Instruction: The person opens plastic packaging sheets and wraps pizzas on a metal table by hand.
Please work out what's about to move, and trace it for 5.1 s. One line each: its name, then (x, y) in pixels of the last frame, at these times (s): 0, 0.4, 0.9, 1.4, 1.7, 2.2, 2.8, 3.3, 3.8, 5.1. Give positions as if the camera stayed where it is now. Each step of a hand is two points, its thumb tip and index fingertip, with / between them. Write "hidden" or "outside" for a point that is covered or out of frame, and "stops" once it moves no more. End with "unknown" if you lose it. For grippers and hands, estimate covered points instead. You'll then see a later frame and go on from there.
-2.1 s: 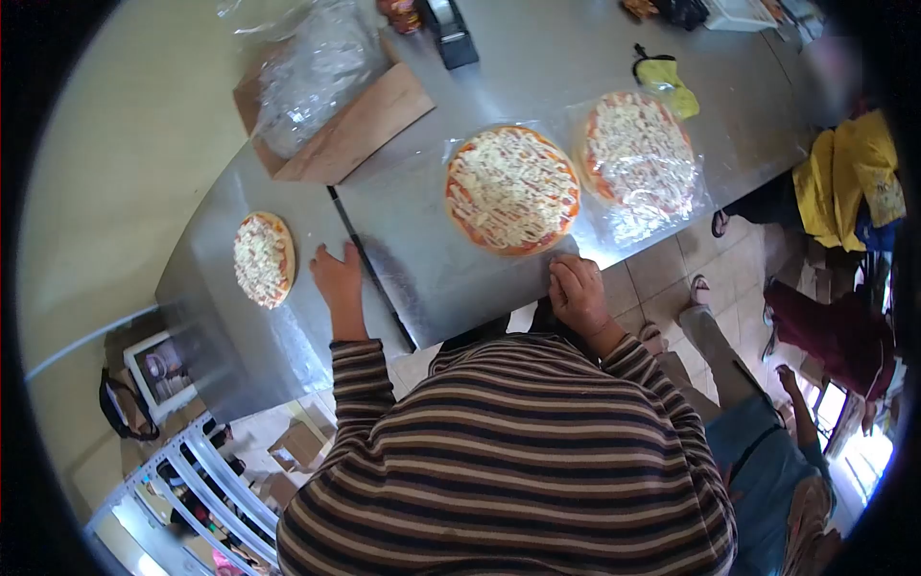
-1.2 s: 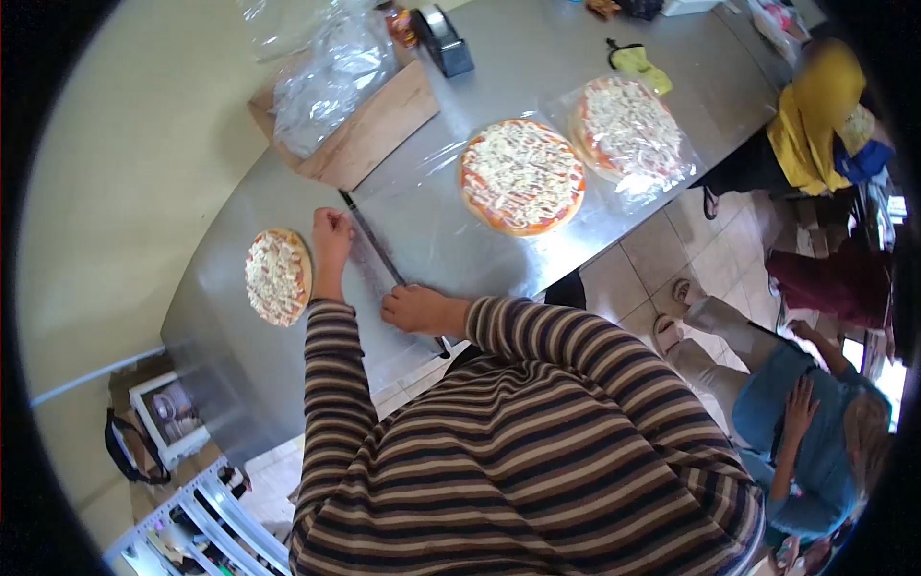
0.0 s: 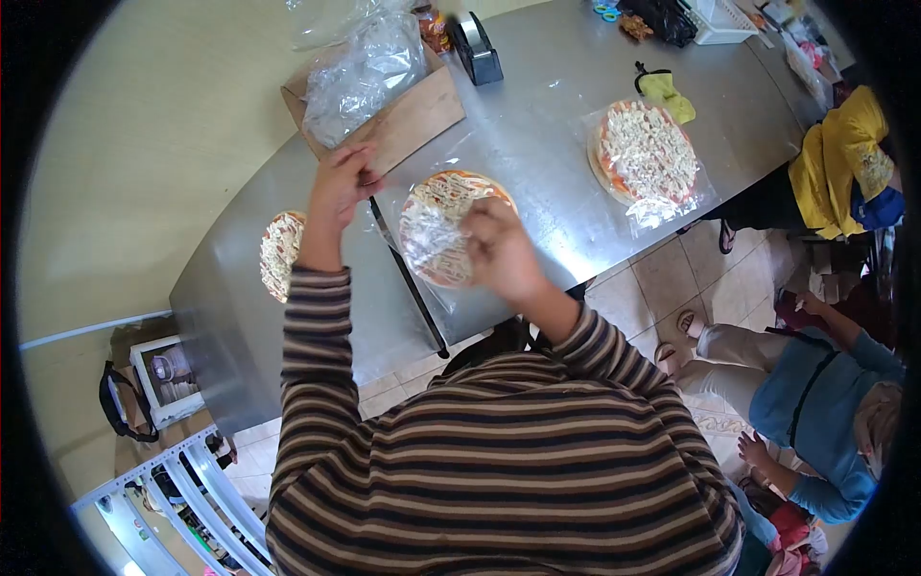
clear plastic wrapping sheet: (446, 230) (473, 213) (465, 217) (457, 229) (460, 227) (471, 226) (505, 198) (523, 194) (532, 192) (524, 203)
left hand: (367, 151)/(374, 146) (445, 133)/(447, 133) (379, 191)/(376, 181) (372, 219)/(373, 218) (366, 212)/(364, 204) (471, 240)/(452, 205) (467, 222)/(443, 192) (470, 210)/(446, 185) (520, 196)/(504, 162) (583, 246)/(577, 276)
right hand: (478, 237)/(465, 228) (524, 223)/(521, 218) (527, 221)/(532, 202) (526, 221)/(529, 202) (531, 217)/(536, 204) (561, 204)/(569, 188) (622, 148)/(627, 140) (642, 150)/(643, 149) (727, 176)/(730, 175) (653, 193)/(638, 194)

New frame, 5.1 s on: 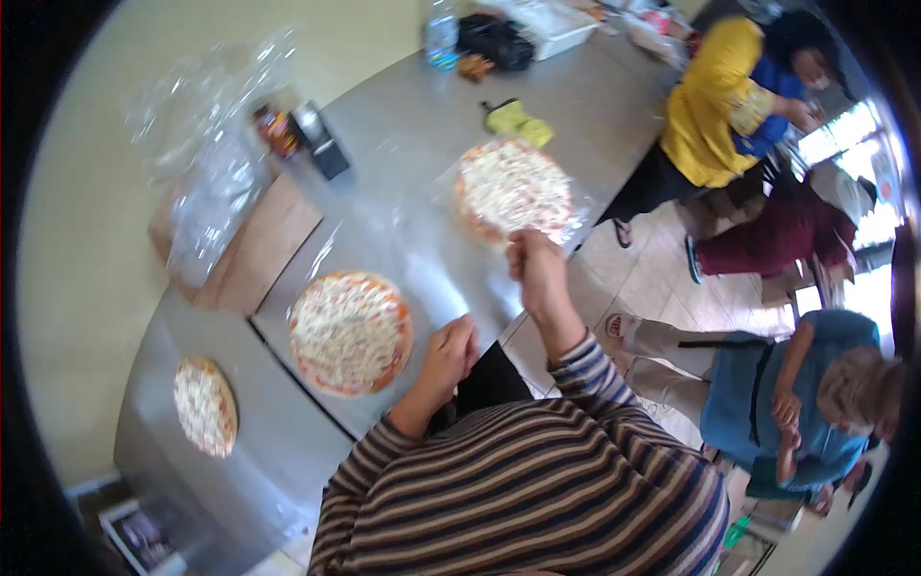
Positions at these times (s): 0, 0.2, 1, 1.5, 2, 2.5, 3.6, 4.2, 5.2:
clear plastic wrapping sheet: (396, 295) (381, 312) (373, 316) (343, 365) (322, 355) (333, 345) (344, 338) (339, 341) (354, 343)
left hand: (471, 318)/(476, 349) (474, 347)/(476, 378) (397, 374)/(409, 391) (320, 402)/(352, 408) (274, 296)/(307, 287) (271, 343)/(267, 323) (278, 348)/(282, 353) (263, 349)/(241, 343) (320, 379)/(312, 372)
right hand: (527, 232)/(512, 240) (535, 251)/(522, 262) (490, 208)/(508, 199) (405, 251)/(406, 240) (387, 407)/(372, 404) (389, 416)/(377, 410) (380, 426)/(375, 420) (379, 431)/(364, 426) (372, 282)/(371, 291)

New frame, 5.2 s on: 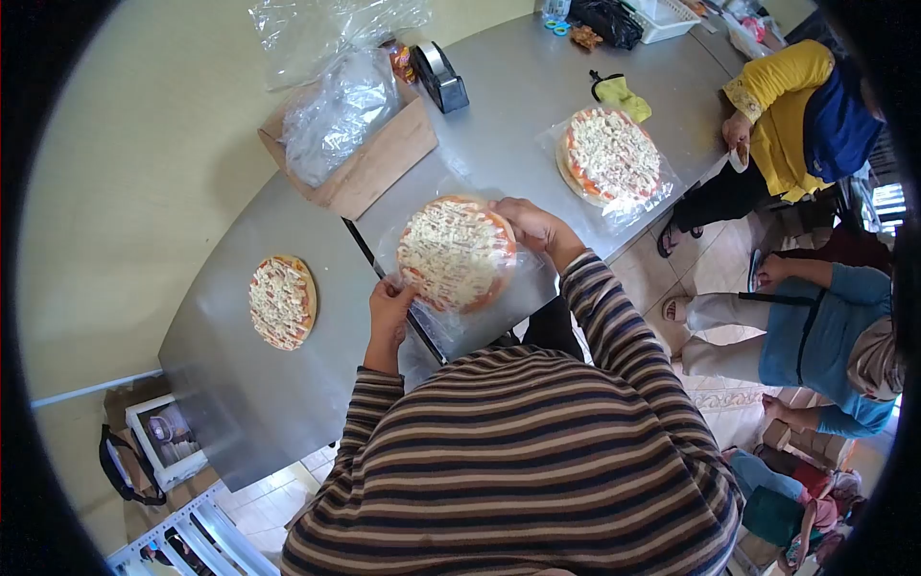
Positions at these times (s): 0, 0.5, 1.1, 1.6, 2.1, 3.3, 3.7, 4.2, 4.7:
large cheese pizza: (456, 253) (480, 253) (624, 150) (611, 159) stops
clear plastic wrapping sheet: (456, 256) (476, 259) (611, 162) (604, 169) (613, 162) hidden hidden (616, 158) (616, 158)
clear plastic wrapping sheet: (334, 32) (334, 32) (334, 32) (334, 32) (334, 32) (319, 12) outside outside outside
left hand: (415, 285)/(406, 278) (430, 278)/(423, 271) (594, 151)/(566, 143) (593, 156)/(560, 152) (548, 217)/(533, 222) (553, 464)/(544, 472) (392, 218)/(359, 210) (381, 76)/(330, 93) (370, 85)/(325, 92)
right hand: (488, 203)/(481, 213) (521, 220)/(503, 219) (674, 114)/(657, 129) (650, 132)/(656, 142) (639, 104)/(637, 86) outside (276, 23)/(272, 19) outside outside

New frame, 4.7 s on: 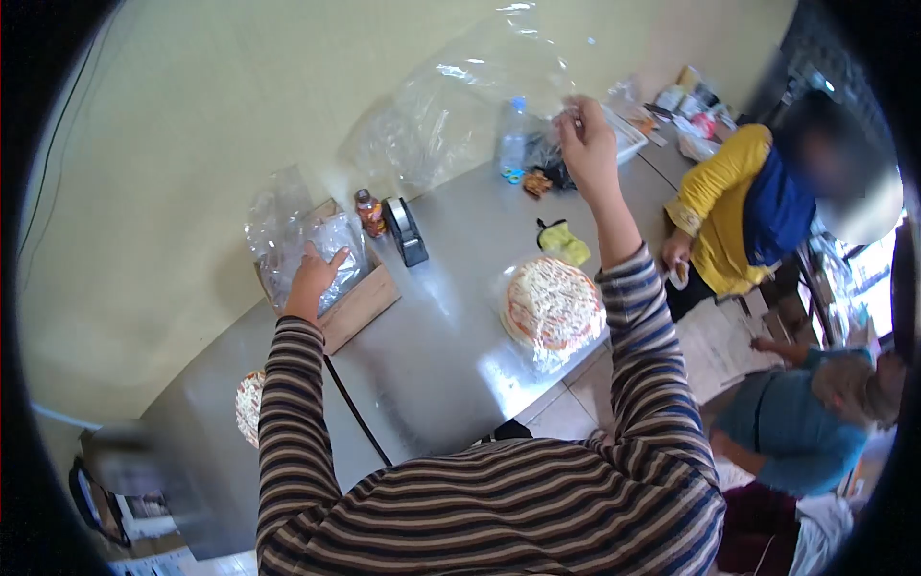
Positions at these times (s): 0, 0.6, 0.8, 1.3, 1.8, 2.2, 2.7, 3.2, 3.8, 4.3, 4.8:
clear plastic wrapping sheet: (460, 101) (570, 356) (567, 377) (647, 409) (660, 401) (683, 359) (711, 324) (713, 321) (730, 325) (728, 330) (734, 332)
left hand: (345, 249)/(310, 245) (494, 347)/(500, 341) (516, 387)/(514, 368) (657, 420)/(653, 397) (678, 402)/(676, 379) (693, 346)/(686, 330) (729, 308)/(725, 294) (727, 291)/(728, 287) (752, 296)/(746, 275) (739, 278)/(738, 280) (748, 293)/(742, 296)
right hand: (564, 112)/(567, 110) (646, 402)/(646, 396) (665, 409)/(675, 396) (676, 429)/(686, 410) (701, 403)/(703, 399) (718, 371)/(721, 367) (744, 333)/(743, 326) (755, 322)/(751, 320) (772, 328)/(773, 322) (775, 323)/(773, 323) (783, 327)/(771, 332)

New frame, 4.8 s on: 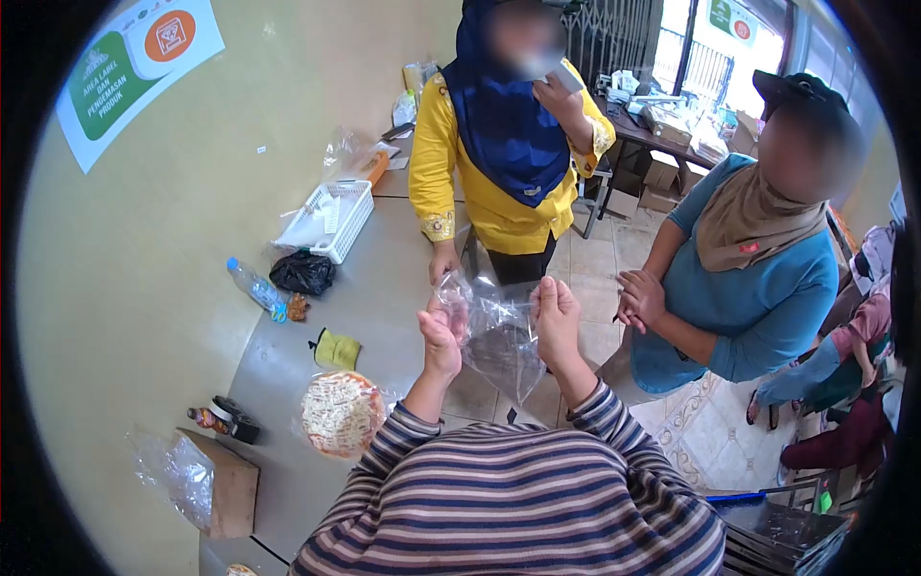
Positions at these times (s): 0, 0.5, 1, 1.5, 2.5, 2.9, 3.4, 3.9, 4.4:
clear plastic wrapping sheet: (497, 328) (486, 336) (501, 342) (497, 348) (497, 359) (497, 352) (492, 334) (473, 329) (454, 309)
left hand: (434, 304)/(453, 299) (450, 300)/(451, 300) (468, 319)/(472, 318) (464, 321)/(471, 328) (459, 322)/(459, 329) (455, 323)/(458, 327) (466, 301)/(484, 318) (338, 275)/(361, 289) (343, 304)/(323, 293)
right hand: (548, 277)/(537, 295) (532, 301)/(530, 302) (544, 312)/(540, 322) (536, 320)/(534, 339) (529, 313)/(534, 291) (532, 319)/(527, 325) (488, 301)/(490, 326) (572, 250)/(563, 271) (581, 276)/(587, 264)

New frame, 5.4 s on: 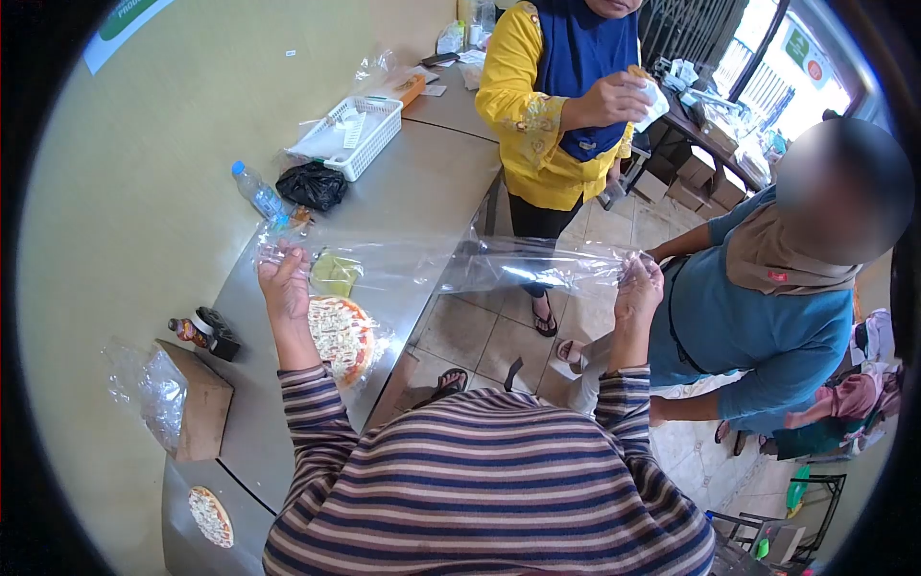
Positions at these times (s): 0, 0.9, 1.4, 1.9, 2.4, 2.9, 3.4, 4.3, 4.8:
clear plastic wrapping sheet: (460, 265) (452, 262) (452, 250) (454, 251) (442, 267) (436, 259) (430, 288) (505, 337) (534, 379)
left hand: (296, 250)/(275, 234) (274, 256)/(261, 239) (275, 244)/(273, 240) (273, 238)/(266, 238) (254, 247)/(245, 235) (246, 250)/(235, 244) (247, 242)/(251, 233) (485, 284)/(509, 283) (523, 345)/(543, 324)
right hand: (637, 258)/(647, 257) (636, 256)/(642, 247) (639, 252)/(642, 248) (640, 255)/(648, 254) (624, 262)/(626, 248) (636, 250)/(635, 248) (614, 307)/(611, 311) (541, 315)/(542, 313) (548, 340)/(549, 327)

